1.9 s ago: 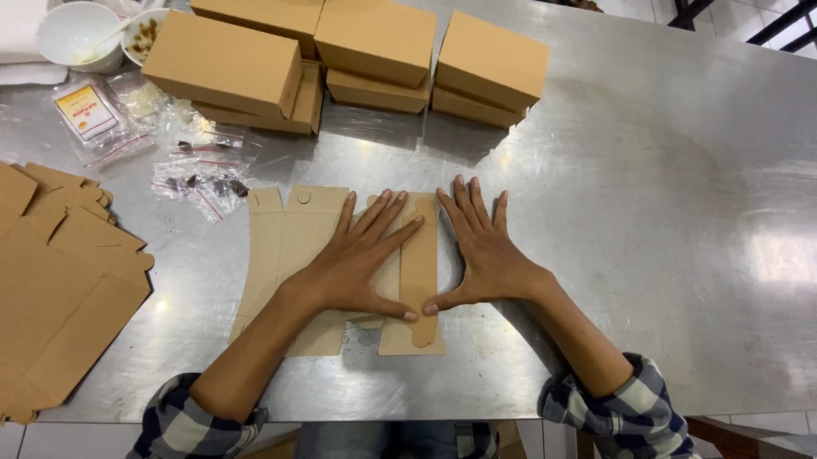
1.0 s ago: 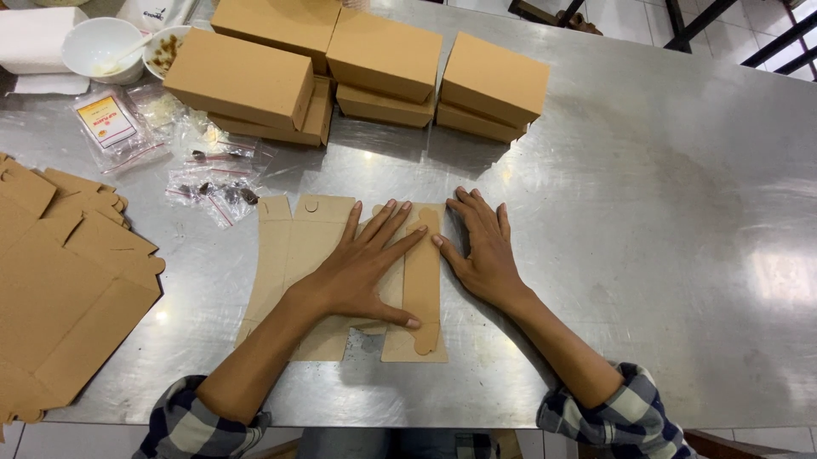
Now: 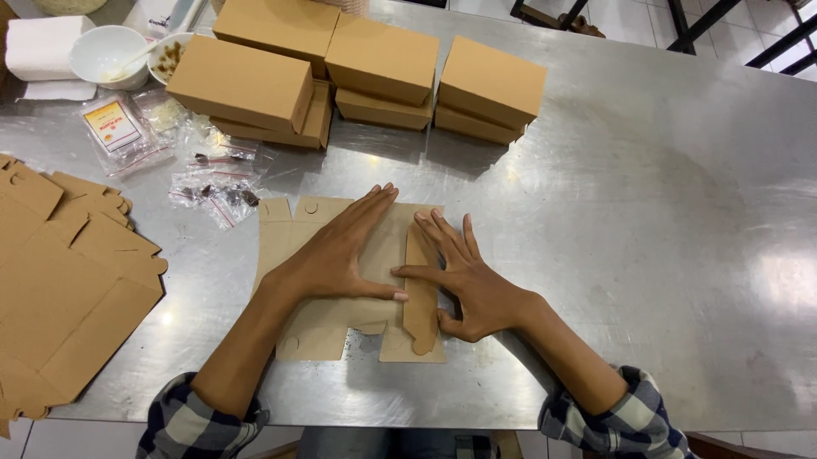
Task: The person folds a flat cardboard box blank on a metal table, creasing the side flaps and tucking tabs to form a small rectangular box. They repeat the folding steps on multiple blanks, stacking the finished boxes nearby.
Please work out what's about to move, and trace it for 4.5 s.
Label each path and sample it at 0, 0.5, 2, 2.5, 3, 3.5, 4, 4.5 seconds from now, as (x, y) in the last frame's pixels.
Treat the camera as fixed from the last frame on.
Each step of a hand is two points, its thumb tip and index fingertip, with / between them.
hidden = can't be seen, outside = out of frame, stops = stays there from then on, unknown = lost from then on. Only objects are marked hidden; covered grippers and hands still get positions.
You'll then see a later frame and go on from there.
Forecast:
flat cardboard box blank: (352, 278) (362, 275) (367, 266) (365, 279) (353, 279) stops
left hand: (403, 307)/(396, 195) (331, 193)/(368, 190) (232, 142)/(309, 138) (398, 263)/(397, 205) (418, 330)/(414, 218) (419, 324)/(421, 226) (418, 331)/(421, 226) (419, 332)/(417, 237)
right hand: (443, 320)/(394, 271) (453, 281)/(454, 280) (461, 250)/(464, 236) (454, 278)/(468, 293) (438, 276)/(440, 266) (430, 305)/(446, 252) (429, 298)/(447, 247) (430, 267)/(450, 236)

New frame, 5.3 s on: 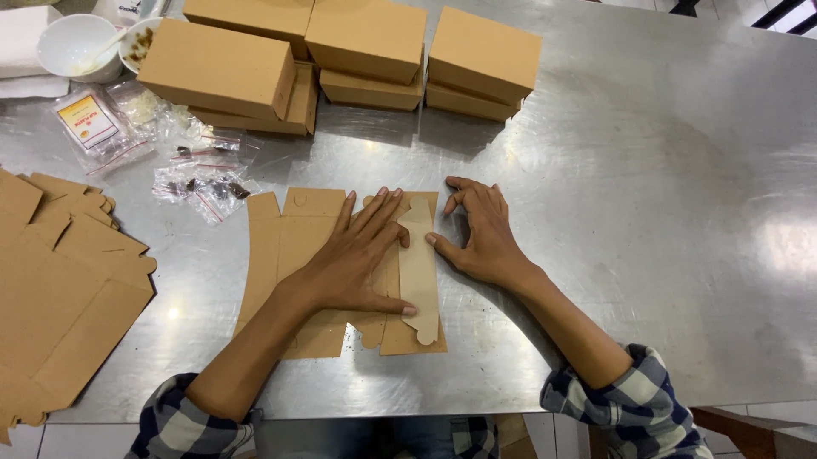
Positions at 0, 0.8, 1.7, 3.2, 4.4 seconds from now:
right hand: (431, 239)/(447, 216) (423, 309)/(441, 237) (426, 258)/(450, 226) (429, 284)/(446, 227) (419, 268)/(443, 226)

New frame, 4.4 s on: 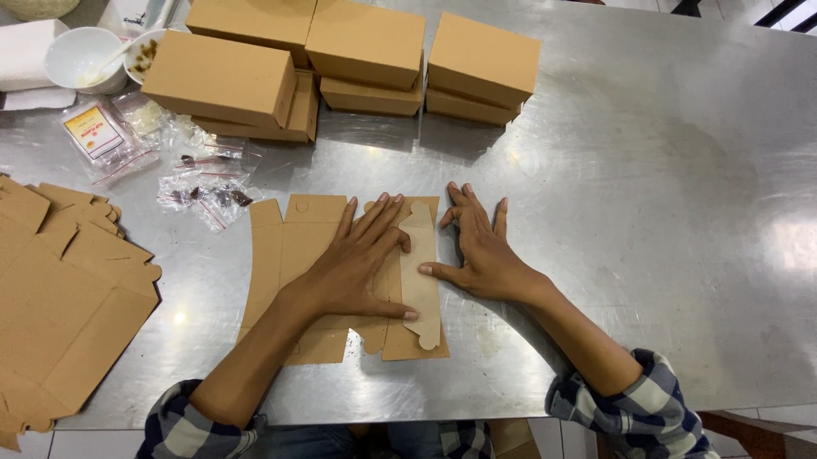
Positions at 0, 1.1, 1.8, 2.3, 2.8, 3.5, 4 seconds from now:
right hand: (420, 273)/(443, 230) (422, 269)/(451, 211) (423, 332)/(437, 201) (420, 310)/(435, 203) (422, 261)/(437, 204) (436, 230)/(448, 202) (426, 259)/(446, 197)

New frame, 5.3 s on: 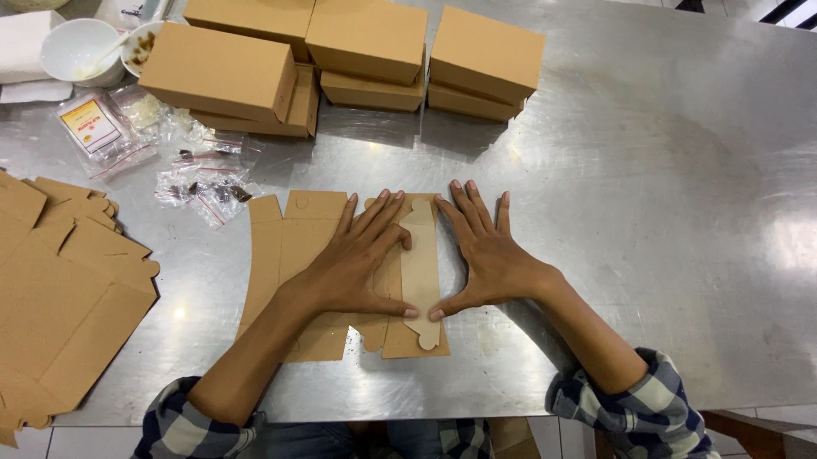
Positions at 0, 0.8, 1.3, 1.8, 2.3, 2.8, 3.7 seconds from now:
flat cardboard box blank: (349, 274) (349, 274) (350, 274) (361, 277) (371, 262) (363, 220) (408, 279)
left hand: (420, 321)/(409, 250) (421, 322)/(408, 251) (417, 318)/(412, 232) (427, 322)/(418, 199) (430, 317)/(434, 275) (412, 289)/(427, 227) (327, 185)/(381, 219)
right hand: (425, 327)/(437, 200) (432, 241)/(442, 197) (406, 288)/(436, 213) (413, 285)/(432, 214) (465, 218)/(462, 188) (500, 217)/(504, 219) (404, 382)/(378, 382)

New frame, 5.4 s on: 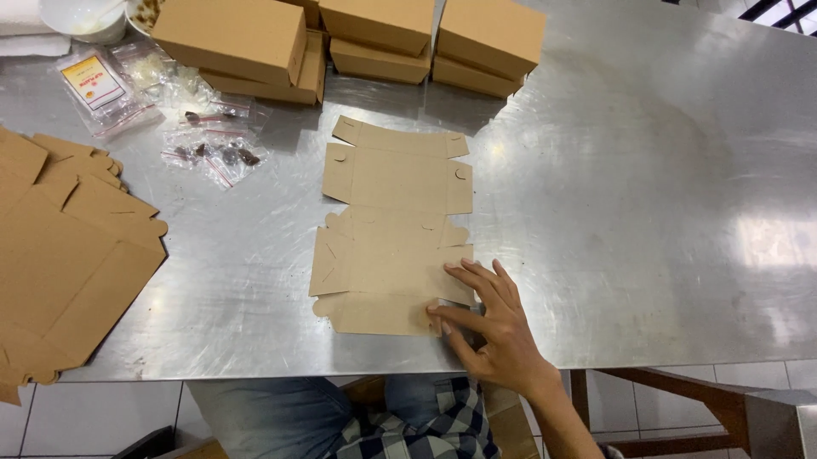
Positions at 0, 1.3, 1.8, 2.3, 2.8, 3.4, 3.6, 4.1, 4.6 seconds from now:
flat cardboard box blank: (393, 229) (394, 211) stops
right hand: (444, 321)/(430, 309) (427, 310)/(414, 216) (426, 309)/(413, 214) (426, 293)/(414, 214) (428, 279)/(414, 215) (429, 276)/(415, 215) (432, 281)/(415, 215) (436, 306)/(414, 215) (436, 304)/(414, 215)

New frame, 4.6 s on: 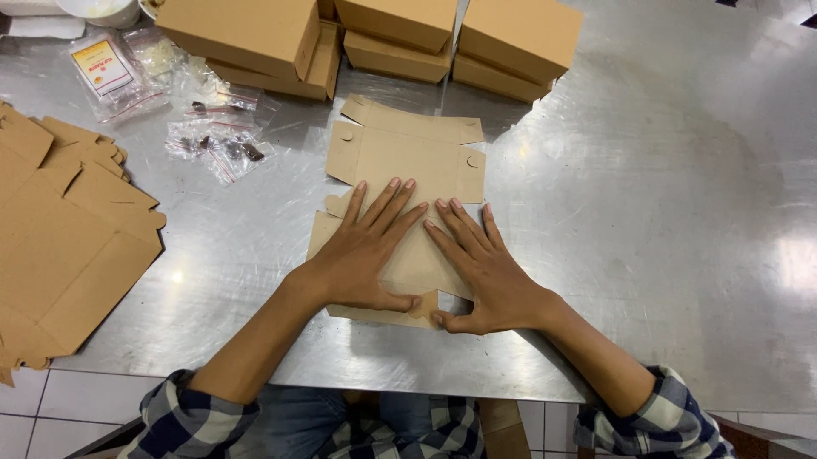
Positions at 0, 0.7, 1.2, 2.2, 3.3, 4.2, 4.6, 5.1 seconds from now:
right hand: (436, 322)/(420, 225) (437, 298)/(423, 224) (437, 297)/(422, 225) unknown

